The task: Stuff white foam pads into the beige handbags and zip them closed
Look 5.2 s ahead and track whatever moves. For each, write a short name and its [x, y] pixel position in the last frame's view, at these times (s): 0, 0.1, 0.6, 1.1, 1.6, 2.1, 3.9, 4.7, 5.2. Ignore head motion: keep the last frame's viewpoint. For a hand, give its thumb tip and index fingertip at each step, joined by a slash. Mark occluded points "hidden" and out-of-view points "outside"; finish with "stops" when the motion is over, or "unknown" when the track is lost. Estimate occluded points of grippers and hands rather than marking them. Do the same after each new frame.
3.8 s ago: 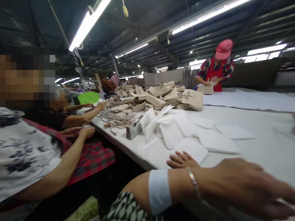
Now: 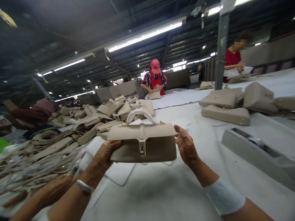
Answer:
beige handbag with gold clasp: hidden [157, 162] [155, 183] [163, 184] [166, 186] [165, 187] [165, 188] [167, 179] [171, 182]
right hand: [178, 133]/[173, 128] [185, 140]/[178, 132] [187, 195]/[169, 168] [173, 154]/[170, 157] [173, 160]/[164, 160] [157, 164]/[150, 158] unknown

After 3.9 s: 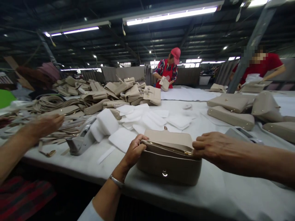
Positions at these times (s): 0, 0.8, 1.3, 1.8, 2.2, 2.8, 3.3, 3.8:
beige handbag with gold clasp: [169, 160] [168, 155] [175, 158] [176, 150] [175, 149] [170, 157] stops
white foam pad: [123, 139] [123, 139] [123, 139] [120, 139] [118, 128] [163, 118] [152, 129] [164, 143]
left hand: [145, 146]/[147, 143] [156, 149]/[147, 136] [153, 135]/[151, 141] [153, 150]/[149, 135] [147, 145]/[146, 132] [148, 132]/[143, 124] [140, 108]/[153, 110] [162, 149]/[168, 133]

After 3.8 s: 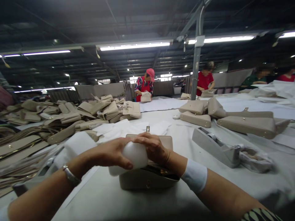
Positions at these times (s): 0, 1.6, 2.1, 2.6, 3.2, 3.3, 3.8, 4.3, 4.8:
beige handbag with gold clasp: [149, 172] [149, 172] [149, 172] [149, 172] [149, 172] [149, 172] [149, 164] stops
white foam pad: [131, 157] hidden hidden [148, 147] [147, 148] [148, 148] [159, 137] [141, 151] [140, 149]
small white tape roll: [176, 116] hidden [292, 116] hidden hidden hidden hidden hidden hidden

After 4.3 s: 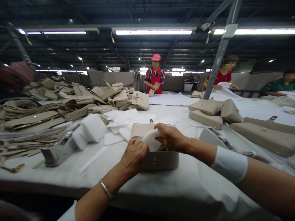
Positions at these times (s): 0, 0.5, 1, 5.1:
white foam pad: [151, 139] [150, 138] [154, 138] [161, 148]
left hand: [143, 152]/[146, 153] [144, 151]/[148, 150] [143, 149]/[145, 152] [135, 146]/[143, 139]
right hand: [159, 138]/[156, 129] [156, 135]/[154, 131] [159, 140]/[154, 132] [149, 151]/[150, 152]

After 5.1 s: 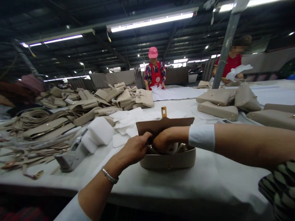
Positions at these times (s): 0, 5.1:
beige handbag with gold clasp: [167, 150] [170, 141]
left hand: [144, 148]/[152, 140] [166, 135]/[166, 135]
right hand: [159, 153]/[160, 153] [188, 136]/[186, 139]

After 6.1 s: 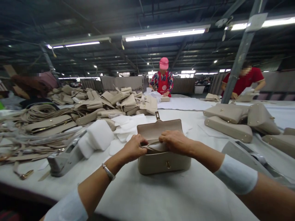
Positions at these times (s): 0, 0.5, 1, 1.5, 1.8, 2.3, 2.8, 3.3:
beige handbag with gold clasp: [164, 153] [162, 155] [165, 154] [167, 153] [171, 153] [169, 158] [167, 157] [166, 159]
left hand: [146, 149]/[148, 146] [143, 149]/[144, 149] [152, 149]/[151, 149] [162, 145]/[165, 145] [171, 150]/[173, 145] [186, 150]/[182, 148] [178, 146]/[176, 144] [173, 148]/[174, 148]
right hand: [167, 143]/[162, 144] [163, 146]/[159, 147] [181, 147]/[179, 144] [185, 150]/[181, 150] [188, 151]/[184, 150] [190, 152]/[185, 151] [185, 152]/[184, 151] [185, 154]/[184, 154]

